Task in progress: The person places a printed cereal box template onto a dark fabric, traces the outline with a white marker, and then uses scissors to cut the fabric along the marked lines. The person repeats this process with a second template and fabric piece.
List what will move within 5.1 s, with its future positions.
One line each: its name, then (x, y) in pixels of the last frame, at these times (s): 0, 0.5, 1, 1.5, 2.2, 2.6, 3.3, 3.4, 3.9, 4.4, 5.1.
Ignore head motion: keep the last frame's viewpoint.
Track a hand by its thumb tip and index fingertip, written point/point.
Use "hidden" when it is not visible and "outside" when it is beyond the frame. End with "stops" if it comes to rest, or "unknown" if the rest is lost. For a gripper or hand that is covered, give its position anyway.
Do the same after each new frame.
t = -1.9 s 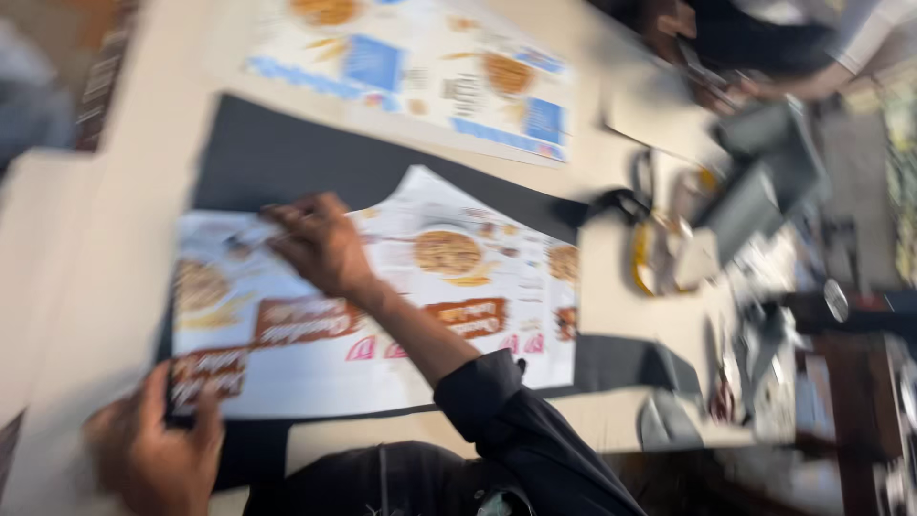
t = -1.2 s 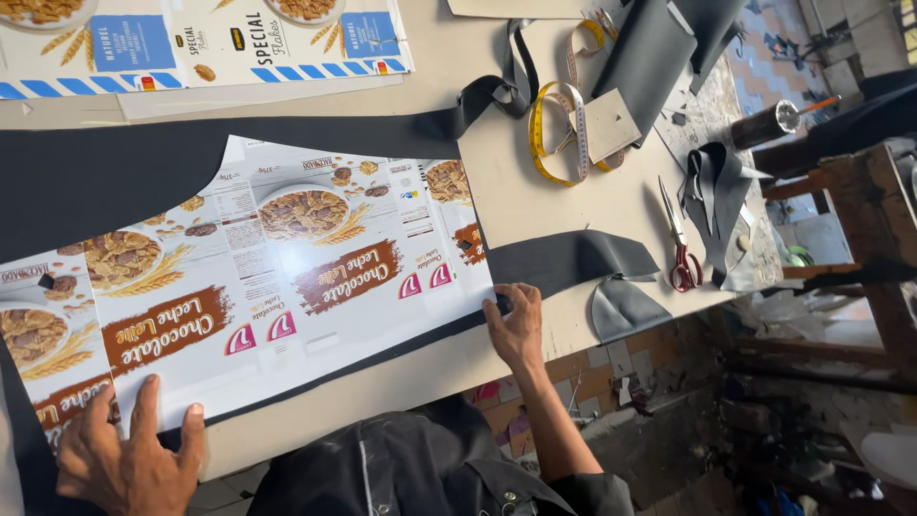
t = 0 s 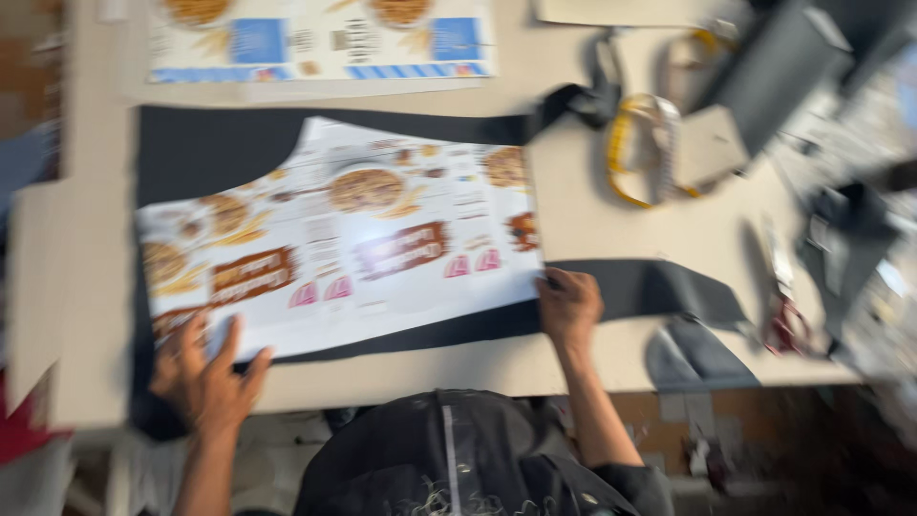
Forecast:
Chocolate cereal box template: (344, 247) (343, 247) (302, 240) (293, 228) (285, 232) (288, 232) stops
left hand: (274, 349)/(239, 320) (163, 364)/(146, 335) (180, 360)/(170, 341) (179, 356)/(169, 341) (162, 361)/(158, 337) (163, 363)/(159, 338) (168, 364)/(172, 344) stops
right hand: (538, 281)/(548, 273) (388, 259)/(386, 240) (187, 215)/(186, 195) stops

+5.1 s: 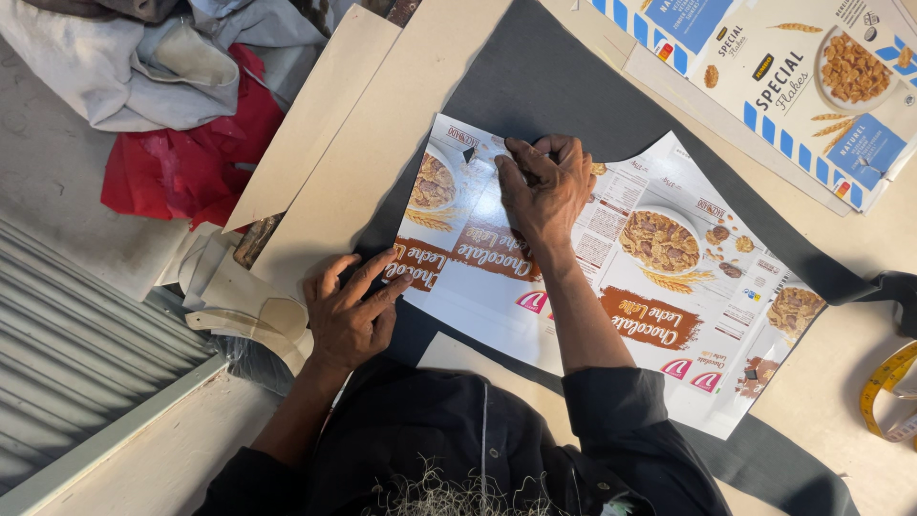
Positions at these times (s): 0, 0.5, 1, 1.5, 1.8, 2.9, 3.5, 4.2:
Chocolate cereal box template: (599, 269) (598, 272) (591, 282) (578, 269) (572, 265) (617, 298) (619, 298) (628, 302)
left hand: (389, 296)/(407, 278) (388, 299)/(407, 280) (430, 215)/(472, 189) (424, 244)/(486, 170) (429, 246)/(484, 166) (493, 288)/(519, 176) (494, 291)/(521, 179) (491, 289)/(535, 169)
right hand: (498, 165)/(511, 146) (500, 166)/(509, 147) (512, 159)/(520, 137) (728, 429)/(760, 431) (733, 436)/(736, 437) (748, 431)/(736, 443) (741, 432)/(730, 442) (730, 427)/(757, 431)

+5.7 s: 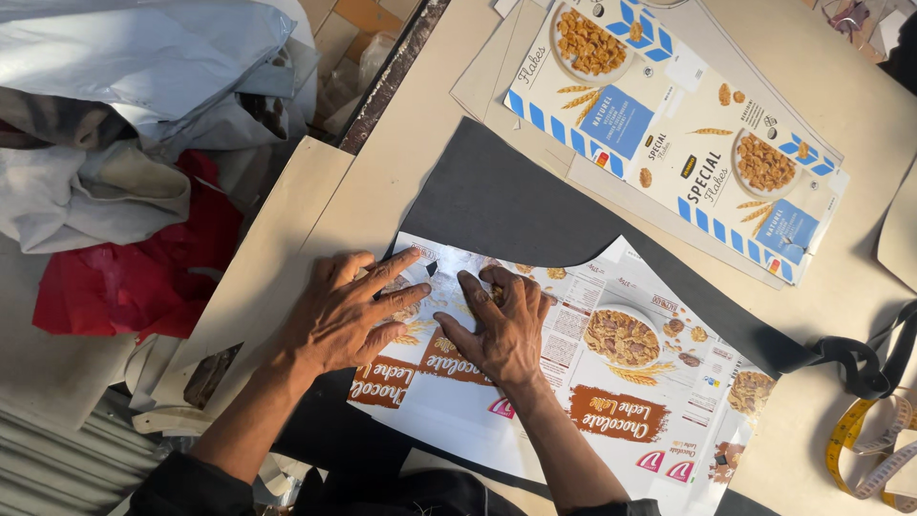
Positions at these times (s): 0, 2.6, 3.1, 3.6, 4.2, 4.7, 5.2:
Chocolate cereal box template: (562, 373) (547, 350) stops
small white tailor's chalk: hidden hidden hidden hidden (413, 238) (443, 245) (577, 267)
left hand: (402, 332)/(423, 294) (475, 338)/(465, 287) (487, 343)/(459, 288) (474, 325)/(448, 277) (469, 340)/(443, 278) (470, 336)/(451, 275) (473, 336)/(455, 277)
right hand: (439, 321)/(463, 275) outside unknown

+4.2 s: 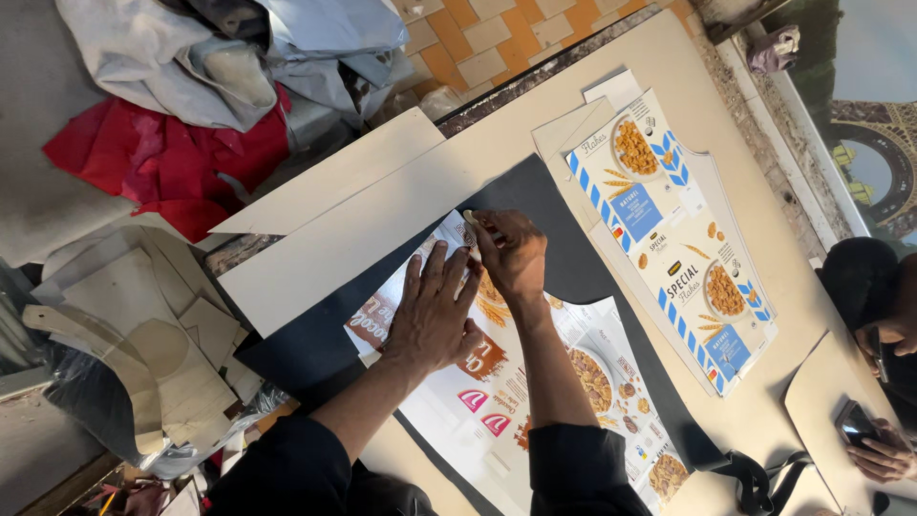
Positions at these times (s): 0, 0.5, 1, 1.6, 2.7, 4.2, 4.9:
small white tailor's chalk: (470, 218) (484, 237) (572, 306) (630, 289) hidden (413, 390) hidden
left hand: (469, 324)/(471, 264) (470, 323)/(476, 266) (470, 324)/(477, 270) (476, 330)/(480, 270) (477, 332)/(465, 289) (410, 332)/(474, 271) (406, 325)/(476, 275)
right hand: (475, 223)/(479, 212) (492, 247)/(486, 231) (578, 319)/(572, 305) (641, 303)/(625, 294) (409, 288)/(388, 284) (419, 396)/(423, 386) (355, 353)/(357, 343)

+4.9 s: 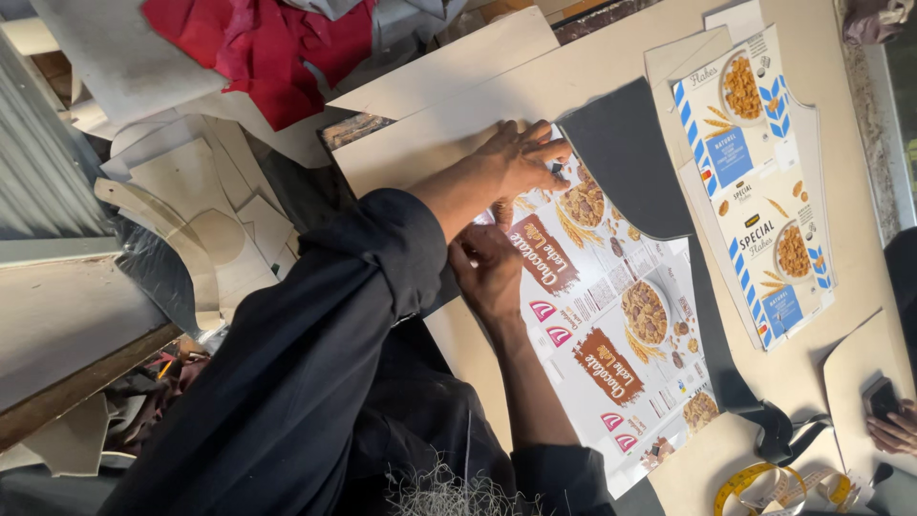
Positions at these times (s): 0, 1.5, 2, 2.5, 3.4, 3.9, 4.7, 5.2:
small white tailor's chalk: hidden (527, 379) (588, 467) outside (712, 294) (707, 274) outside outside
left hand: (493, 230)/(566, 192) (538, 211)/(567, 194) unknown
right hand: (453, 243)/(456, 234) (532, 383)/(531, 371) (591, 472)/(593, 461) outside (713, 303)/(720, 293) (704, 288)/(710, 278) outside outside/(652, 511)

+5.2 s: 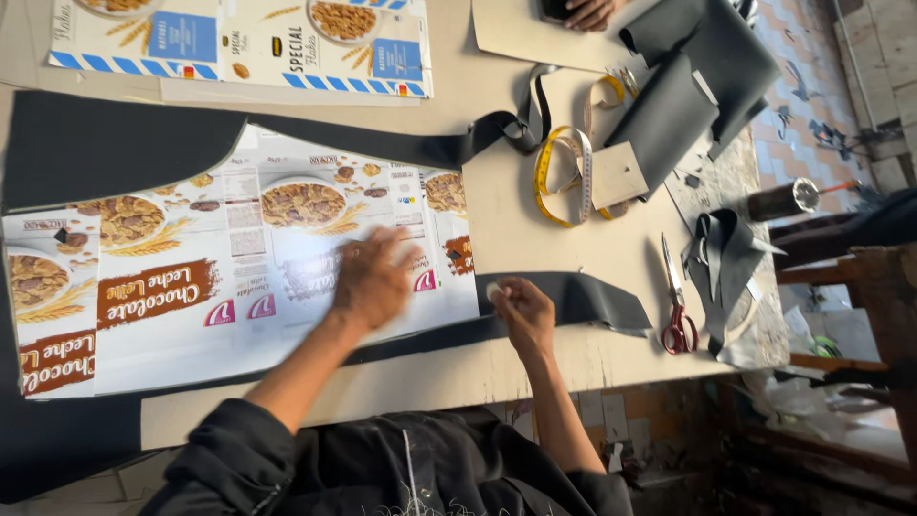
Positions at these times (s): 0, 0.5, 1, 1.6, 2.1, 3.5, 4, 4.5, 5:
Chocolate cereal box template: (241, 265) (241, 265) (241, 265) (250, 263) (259, 259) (239, 305) (313, 239) (647, 90) (641, 87)
small white tailor's chalk: (494, 292) (478, 270) (510, 341) hidden hidden hidden hidden hidden hidden
left hand: (404, 271)/(412, 242) (440, 314)/(466, 288) (348, 275)/(345, 235) (93, 303)/(17, 280) (109, 300)/(47, 285) (336, 397)/(359, 366) (353, 387)/(368, 360) (369, 397)/(381, 377) (378, 389)/(386, 373)
right hand: (494, 290)/(496, 283) (475, 271)/(482, 260) (519, 337)/(515, 326) (477, 304)/(476, 307) (493, 291)/(487, 311) (415, 334)/(420, 321) (500, 304)/(491, 298) (663, 169)/(656, 154) (634, 201)/(638, 192)

